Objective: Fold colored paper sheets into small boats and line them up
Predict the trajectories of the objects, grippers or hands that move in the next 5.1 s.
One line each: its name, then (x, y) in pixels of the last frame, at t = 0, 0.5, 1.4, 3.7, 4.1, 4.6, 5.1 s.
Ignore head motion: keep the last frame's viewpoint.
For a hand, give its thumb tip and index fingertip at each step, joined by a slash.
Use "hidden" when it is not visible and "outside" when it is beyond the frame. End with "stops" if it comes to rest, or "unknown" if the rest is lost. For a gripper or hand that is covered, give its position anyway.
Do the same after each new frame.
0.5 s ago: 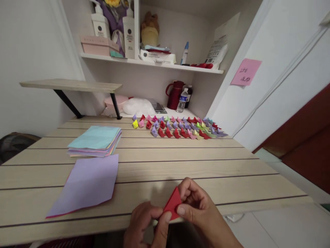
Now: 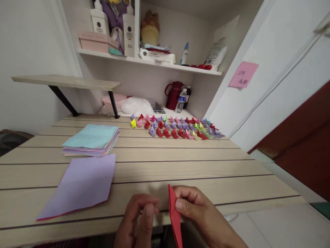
red folded origami paper: (175, 215) (176, 222) (178, 220) (176, 206) (176, 198) (175, 200) (174, 203)
right hand: (174, 203)/(174, 211) (174, 211)/(175, 219) (178, 208)/(178, 217) (182, 209)/(180, 210) (182, 203)/(179, 197) (181, 214)/(176, 211) (183, 212)/(181, 214)

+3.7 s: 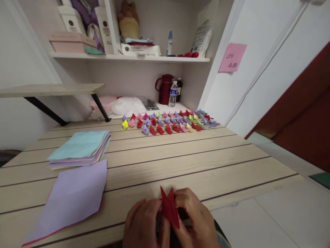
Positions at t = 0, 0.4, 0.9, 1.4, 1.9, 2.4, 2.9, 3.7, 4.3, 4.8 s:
red folded origami paper: (170, 208) (170, 199) (169, 202) (168, 205) (167, 209) (167, 205) (165, 210) (168, 208) (170, 208) (169, 204)
left hand: (158, 214)/(163, 202) (153, 213)/(163, 205) (164, 214)/(168, 202) (161, 210)/(164, 198) (153, 215)/(161, 202) (153, 214)/(163, 210) unknown
right hand: (175, 210)/(172, 213) (177, 204)/(172, 197) (176, 216)/(170, 214) (178, 213)/(175, 216) (174, 206)/(169, 204) (172, 206)/(166, 202) (176, 207)/(168, 205) (180, 203)/(169, 194) (177, 208)/(161, 186) (179, 201)/(170, 193)

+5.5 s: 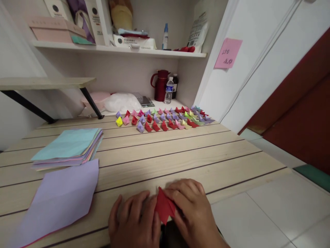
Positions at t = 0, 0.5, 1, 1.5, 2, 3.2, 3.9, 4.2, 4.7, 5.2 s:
red folded origami paper: (164, 205) (173, 207) (182, 217) (174, 213) (162, 200) (165, 206) (163, 203) stops
left hand: (150, 209)/(156, 198) (162, 217)/(163, 208) (168, 208)/(167, 207) (150, 197)/(153, 196) unknown
right hand: (173, 201)/(162, 194) (177, 207)/(167, 197) (172, 210)/(177, 209) (172, 206)/(175, 211) (173, 198)/(168, 201) (174, 202)/(163, 197) (171, 201)/(169, 204) (170, 199)/(169, 202) (170, 198)/(169, 200) (170, 198)/(167, 200)

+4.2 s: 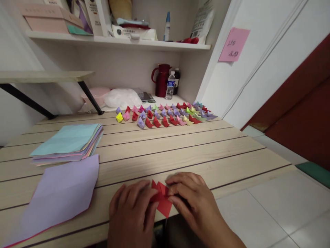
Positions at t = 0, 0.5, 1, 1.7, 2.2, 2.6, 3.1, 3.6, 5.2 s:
red folded origami paper: (162, 198) (163, 198) (163, 200) (164, 201) (164, 200) (166, 201) (165, 201) (165, 202) (173, 204)
left hand: (149, 200)/(156, 192) (153, 203)/(155, 192) (148, 205)/(159, 204) (155, 199)/(154, 197) (153, 197)/(155, 195) (153, 194)/(155, 194) (152, 193)/(155, 194) (148, 197)/(158, 183) (160, 200)/(159, 216)
right hand: (170, 195)/(170, 198) (171, 193)/(169, 196) (170, 194)/(168, 196) (171, 193)/(165, 198) (170, 193)/(166, 195) (172, 193)/(166, 193) (171, 187)/(173, 193) (169, 185)/(167, 187) (179, 214)/(165, 200)

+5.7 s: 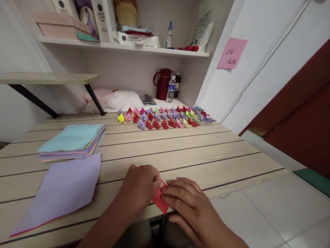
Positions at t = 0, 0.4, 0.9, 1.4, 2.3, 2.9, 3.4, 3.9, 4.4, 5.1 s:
red folded origami paper: (161, 198) (164, 196) (165, 209) (163, 198) (162, 191) (161, 190) (162, 189) (161, 188) (165, 208) (152, 139)
left hand: (158, 180)/(161, 189) (154, 206)/(165, 190) (152, 219)/(161, 206) (154, 205)/(159, 199) (153, 194)/(156, 199) (153, 190)/(154, 182) (150, 210)/(162, 189) (144, 214)/(159, 190) (152, 224)/(159, 203) (152, 142)/(154, 149)
right hand: (170, 216)/(160, 199) (170, 210)/(159, 198) (173, 213)/(168, 209) (171, 197)/(167, 198) (169, 189)/(169, 193) (165, 186)/(171, 191) (166, 185)/(170, 189) (166, 221)/(160, 192) (178, 217)/(167, 213) (155, 120)/(149, 130)

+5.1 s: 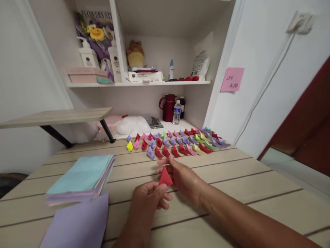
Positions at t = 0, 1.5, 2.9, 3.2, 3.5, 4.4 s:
red folded origami paper: (166, 178) (164, 171) (159, 184) (156, 180) (153, 179) (162, 179)
left hand: (167, 182)/(169, 190) (156, 170)/(154, 167) (164, 181)/(166, 182) (156, 181)/(159, 181) (155, 181)/(158, 181) (158, 185)/(162, 180)
right hand: (168, 154)/(161, 165) (165, 163)/(169, 174) (160, 175)/(165, 187) (164, 172)/(163, 171) (160, 188)/(153, 174) (161, 176)/(163, 178)

